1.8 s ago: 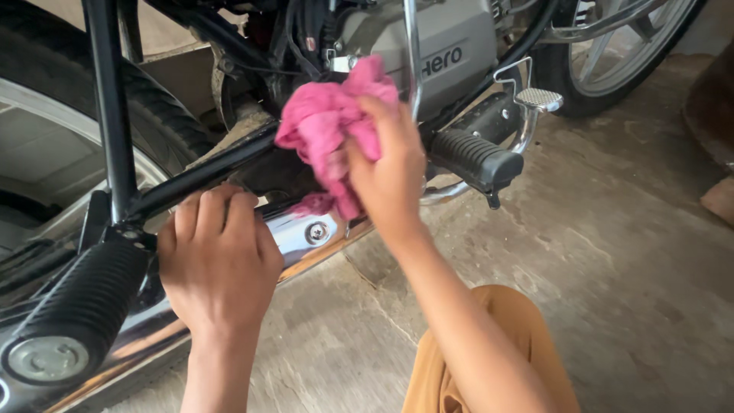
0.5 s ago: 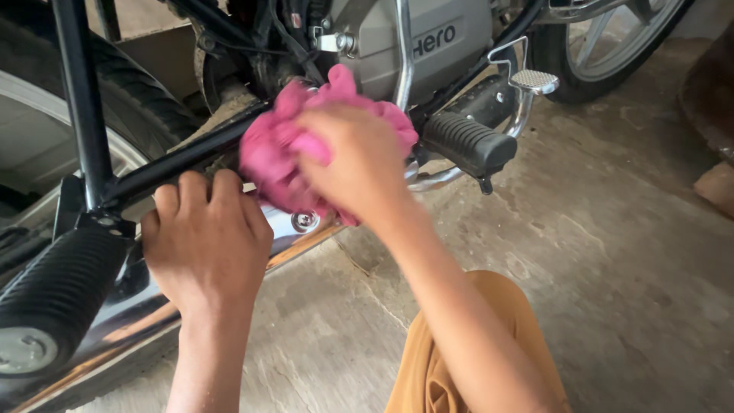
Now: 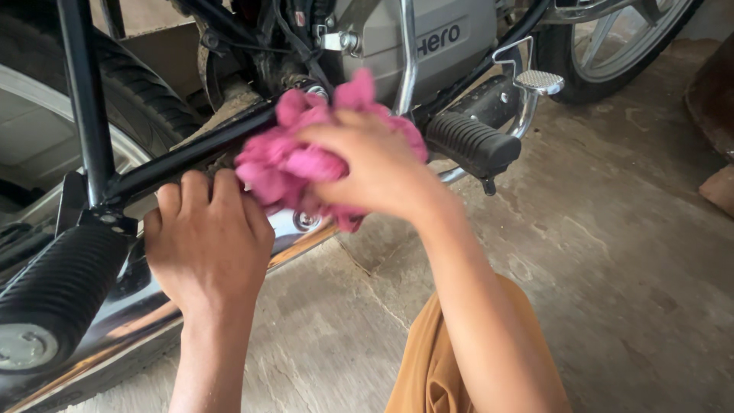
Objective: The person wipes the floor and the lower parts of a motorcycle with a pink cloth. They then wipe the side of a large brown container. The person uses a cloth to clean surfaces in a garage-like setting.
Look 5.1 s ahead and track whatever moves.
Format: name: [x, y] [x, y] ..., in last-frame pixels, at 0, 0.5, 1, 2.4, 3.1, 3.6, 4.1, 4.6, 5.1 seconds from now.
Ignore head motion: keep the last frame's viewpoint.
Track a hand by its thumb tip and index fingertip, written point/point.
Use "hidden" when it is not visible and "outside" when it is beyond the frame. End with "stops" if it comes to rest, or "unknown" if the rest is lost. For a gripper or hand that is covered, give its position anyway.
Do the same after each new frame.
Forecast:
pink cloth: [321, 149] [312, 147] [331, 149] [315, 148] [319, 154] [327, 138] [272, 127] [271, 126] [295, 112]
left hand: [242, 196]/[229, 195] [241, 198]/[231, 197] [241, 193]/[233, 199] [242, 193]/[231, 196] [244, 201]/[229, 207] [237, 198]/[226, 209] [248, 201]/[231, 202] [242, 204]/[227, 208] [249, 207]/[234, 211]
right hand: [317, 199]/[295, 140] [290, 201]/[269, 154] [317, 177]/[306, 128] [285, 186]/[286, 142] [281, 215]/[275, 177] [300, 184]/[300, 133] [249, 145]/[229, 101] [260, 163]/[225, 107] [268, 159]/[239, 91]

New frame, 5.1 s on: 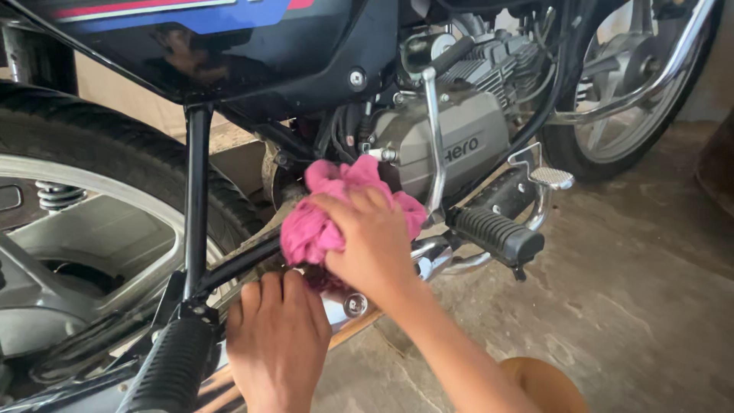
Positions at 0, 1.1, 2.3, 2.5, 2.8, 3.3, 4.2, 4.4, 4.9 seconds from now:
pink cloth: [344, 212] [347, 227] [512, 154] [486, 171] [456, 204] [460, 202] [477, 206] [477, 201] [464, 211]
left hand: [307, 292]/[294, 296] [309, 296]/[297, 295] [384, 217]/[372, 179] [381, 229]/[377, 190] [369, 232]/[370, 195] [348, 231]/[355, 214] [341, 229]/[352, 206] [363, 234]/[373, 206] [527, 203]/[541, 182]
right hand: [323, 250]/[303, 201] [329, 268]/[305, 226] [490, 188]/[506, 131] [466, 194]/[482, 146] [452, 243]/[437, 198] [466, 188]/[474, 156] [464, 189]/[477, 156] [464, 187]/[480, 154] [458, 195]/[470, 167]

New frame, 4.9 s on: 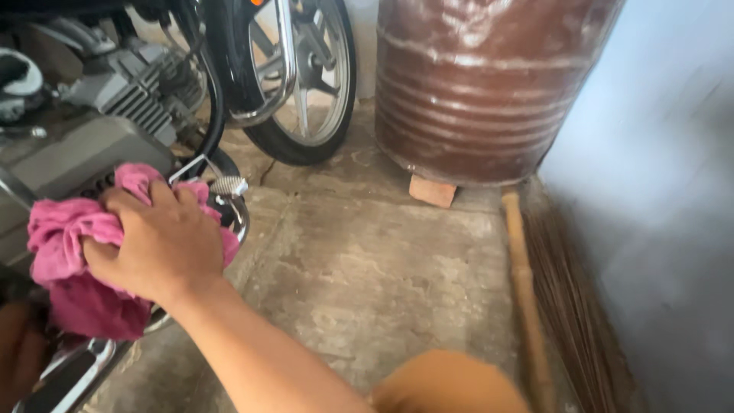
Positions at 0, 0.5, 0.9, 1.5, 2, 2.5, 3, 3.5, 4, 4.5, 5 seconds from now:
pink cloth: [115, 252] [145, 216] [149, 224] [148, 247] [342, 258] [366, 244] [368, 268] [355, 280] [412, 268] [386, 261] [366, 276]
left hand: [214, 218]/[218, 194] [229, 200]/[229, 172] [225, 200]/[221, 168] [172, 261]/[148, 219] [181, 295]/[203, 269] [367, 280]/[366, 246] [350, 325]/[345, 296] [369, 321]/[347, 279] [351, 314]/[339, 284] [339, 298]/[325, 283] [339, 302]/[324, 287]
right hand: [90, 238]/[112, 198] [93, 215]/[121, 175] [99, 235]/[98, 178] [119, 240]/[124, 206] [359, 257]/[359, 230] [376, 248]/[374, 221] [372, 304]/[369, 265] [357, 325]/[356, 276] [416, 290]/[438, 262] [370, 295]/[367, 267] [366, 317]/[359, 293]

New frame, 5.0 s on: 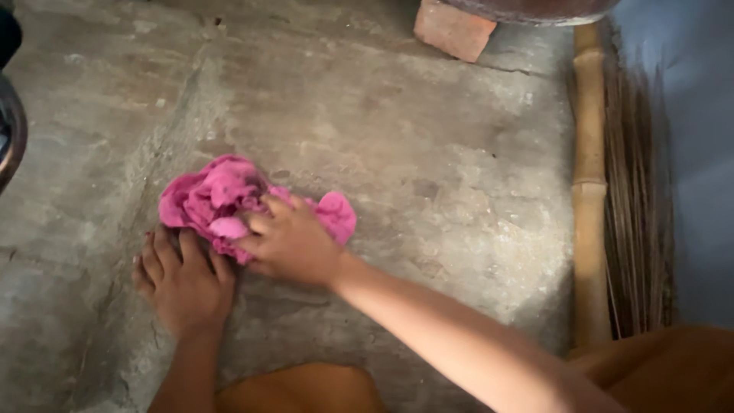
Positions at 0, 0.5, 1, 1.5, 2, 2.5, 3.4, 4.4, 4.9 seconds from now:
pink cloth: [243, 209] [310, 173] [273, 186] [235, 193] [260, 167] [243, 170] [298, 165] [363, 119] [245, 169]
left hand: [212, 247]/[185, 228] [206, 244]/[179, 220] [209, 243]/[183, 218] [210, 241]/[182, 220] [204, 247]/[175, 224] [205, 251]/[177, 226] [207, 243]/[182, 220] stops
right hand: [251, 264]/[234, 236] [299, 230]/[299, 198] [285, 221]/[272, 197] [241, 239]/[226, 210] [254, 216]/[244, 184] [250, 212]/[239, 180] [295, 216]/[283, 184] [361, 143]/[379, 118] [233, 209]/[224, 192]

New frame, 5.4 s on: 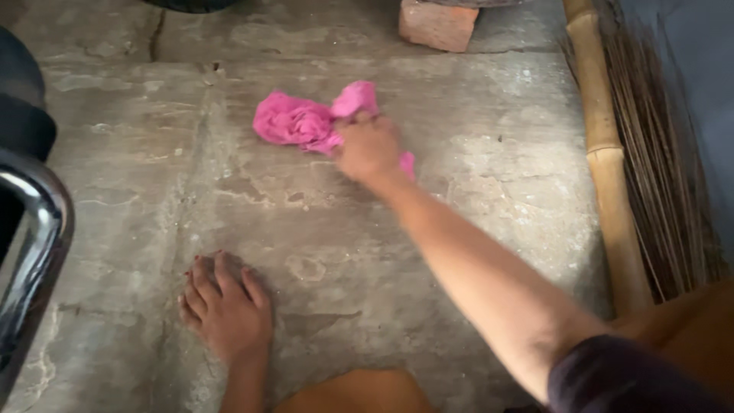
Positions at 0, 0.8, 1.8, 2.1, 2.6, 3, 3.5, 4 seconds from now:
pink cloth: [330, 126] [329, 122] [355, 159] [316, 182] [314, 172] [279, 170] [239, 185] [269, 137]
right hand: [335, 151]/[341, 127] [329, 152]/[330, 132] [320, 189]/[323, 156] [306, 215]/[300, 206] [299, 207]/[284, 186] [287, 194]/[271, 177] [235, 227]/[219, 219] [275, 163]/[270, 127]

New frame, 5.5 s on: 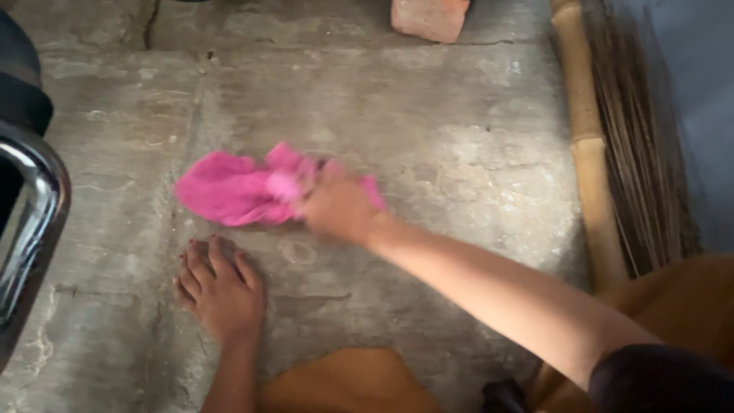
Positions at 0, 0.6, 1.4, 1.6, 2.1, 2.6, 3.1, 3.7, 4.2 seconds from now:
pink cloth: [270, 189] [337, 180] [281, 208] [285, 188] [263, 210] [269, 191] [235, 183] [259, 124] [164, 218]
right hand: [314, 213]/[301, 193] [337, 224]/[320, 207] [255, 254]/[250, 230] [282, 226]/[275, 205] [242, 255]/[214, 231] [255, 234]/[244, 206] [206, 208]/[204, 207] [263, 153]/[258, 126] [166, 253]/[161, 250]

